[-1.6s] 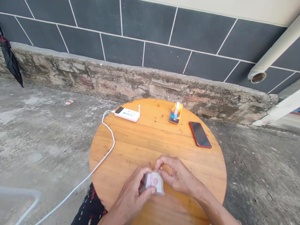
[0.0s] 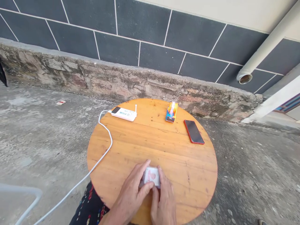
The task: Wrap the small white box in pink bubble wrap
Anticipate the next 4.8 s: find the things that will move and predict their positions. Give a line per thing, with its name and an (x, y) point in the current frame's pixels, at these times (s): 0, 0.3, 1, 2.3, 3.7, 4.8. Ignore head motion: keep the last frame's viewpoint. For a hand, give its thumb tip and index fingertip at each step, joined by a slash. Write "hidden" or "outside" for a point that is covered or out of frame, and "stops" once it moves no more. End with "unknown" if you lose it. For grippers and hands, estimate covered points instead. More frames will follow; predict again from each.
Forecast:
small white box with red logo: (151, 177) (152, 176) (153, 174) (154, 168) (155, 170) (156, 169)
pink bubble wrap sheet: (151, 177) (152, 177) (153, 174) (154, 169) stops
left hand: (148, 181)/(150, 161) (147, 183)/(146, 161) (147, 181)/(150, 157) (147, 173)/(149, 157) (152, 185)/(147, 163) (142, 175)/(140, 159)
right hand: (155, 186)/(160, 168) (168, 199)/(176, 179) (159, 182)/(163, 160) (160, 176)/(164, 160) (159, 192)/(166, 171) (172, 186)/(179, 167)

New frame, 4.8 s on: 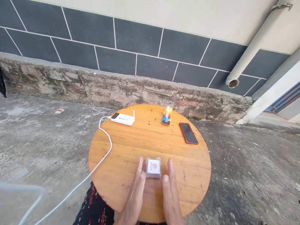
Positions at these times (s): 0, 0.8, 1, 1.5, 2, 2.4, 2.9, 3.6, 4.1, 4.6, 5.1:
small white box with red logo: (154, 167) (154, 167) (151, 166) (152, 167) (148, 165) (148, 165) (149, 165) (147, 158) (146, 160) (147, 163) (148, 169)
pink bubble wrap sheet: (153, 168) (153, 168) (151, 167) (152, 168) (148, 167) (149, 167) (150, 167) (150, 160) (150, 162) (152, 163) (153, 163)
left hand: (141, 172)/(139, 159) (145, 174)/(143, 161) (145, 172)/(146, 160) (143, 175)/(144, 163) (142, 176)/(144, 163) (143, 176)/(146, 163) (146, 173)/(147, 164) (147, 171)/(146, 165) (149, 170)/(144, 150) (146, 175)/(144, 153) (147, 175)/(145, 154)
right hand: (168, 181)/(174, 163) (164, 189)/(169, 172) (158, 191)/(162, 173) (164, 188)/(162, 181) (156, 165)/(152, 163) (157, 160)/(154, 162) (158, 157)/(155, 159) (158, 155)/(156, 161) (158, 158)/(157, 163) (161, 143)/(162, 147) (162, 135)/(162, 138)

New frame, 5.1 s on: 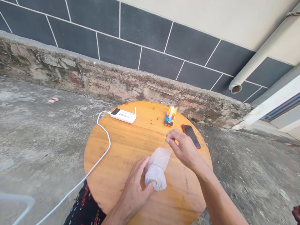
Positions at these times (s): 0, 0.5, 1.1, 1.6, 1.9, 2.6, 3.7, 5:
small white box with red logo: (155, 179) (156, 179) (160, 171) stops
pink bubble wrap sheet: (157, 169) (158, 165) (156, 165) (156, 167) (160, 166) (161, 164) (157, 155) (155, 167)
left hand: (149, 181)/(148, 158) (145, 186)/(153, 168) (146, 163)/(147, 158) (154, 146)/(155, 147) (153, 144)/(153, 143) (157, 156)/(150, 158) (140, 146)/(137, 150) (139, 145)/(138, 150)
right hand: (169, 139)/(169, 143) (173, 128)/(175, 134) (167, 152)/(172, 158) (164, 151)/(164, 154) (177, 153)/(179, 161) (177, 153)/(177, 162) (182, 151)/(178, 151) (156, 203)/(149, 188)

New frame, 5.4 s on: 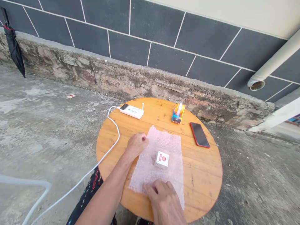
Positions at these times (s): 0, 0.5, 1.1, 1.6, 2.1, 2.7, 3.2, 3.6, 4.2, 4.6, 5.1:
small white box with red logo: (162, 160) (162, 160) (185, 160) (196, 164) stops
left hand: (146, 140)/(147, 143) (146, 141)/(147, 143) (146, 140)/(147, 143) (146, 140)/(147, 143) (145, 140)/(146, 143) (147, 137)/(147, 135) (155, 148)/(157, 150) (154, 147)/(157, 149) (154, 148)/(155, 153) (157, 150)/(159, 153) (166, 164)/(170, 160)
right hand: (153, 199)/(145, 189) (170, 168)/(168, 155) (187, 165)/(186, 151) (198, 167)/(197, 159) (173, 176)/(168, 171) (174, 181)/(170, 172) (174, 181)/(169, 174) (175, 180)/(170, 174) (179, 181)/(173, 183) (179, 135)/(176, 135) unknown

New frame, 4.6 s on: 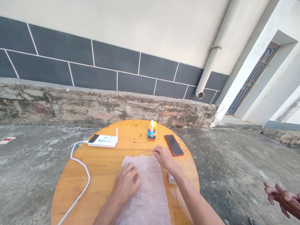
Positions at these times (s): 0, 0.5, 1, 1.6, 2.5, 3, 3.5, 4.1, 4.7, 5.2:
left hand: (136, 175)/(139, 178) (147, 189)/(150, 182) (149, 187)/(151, 176) (134, 178)/(141, 171) (130, 202)/(137, 184) (131, 202)/(137, 183) (131, 201)/(137, 184) (131, 203)/(137, 185) stops

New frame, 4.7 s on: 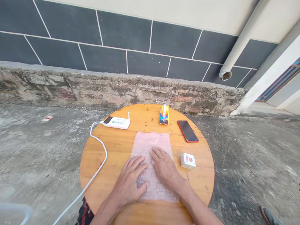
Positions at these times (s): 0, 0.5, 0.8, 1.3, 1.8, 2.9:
small white box with red logo: (188, 161) (188, 161) (188, 161) (188, 160) (155, 161) (151, 164)
left hand: (143, 180)/(149, 166) (143, 181)/(148, 167) (143, 181)/(148, 167) (133, 166)/(137, 162) (134, 167)/(138, 166) (134, 167)/(137, 168)
right hand: (154, 159)/(149, 151) (165, 178)/(160, 167) (169, 198)/(164, 198) (189, 165)/(189, 151) (158, 167)/(155, 152) (153, 169)/(152, 156)

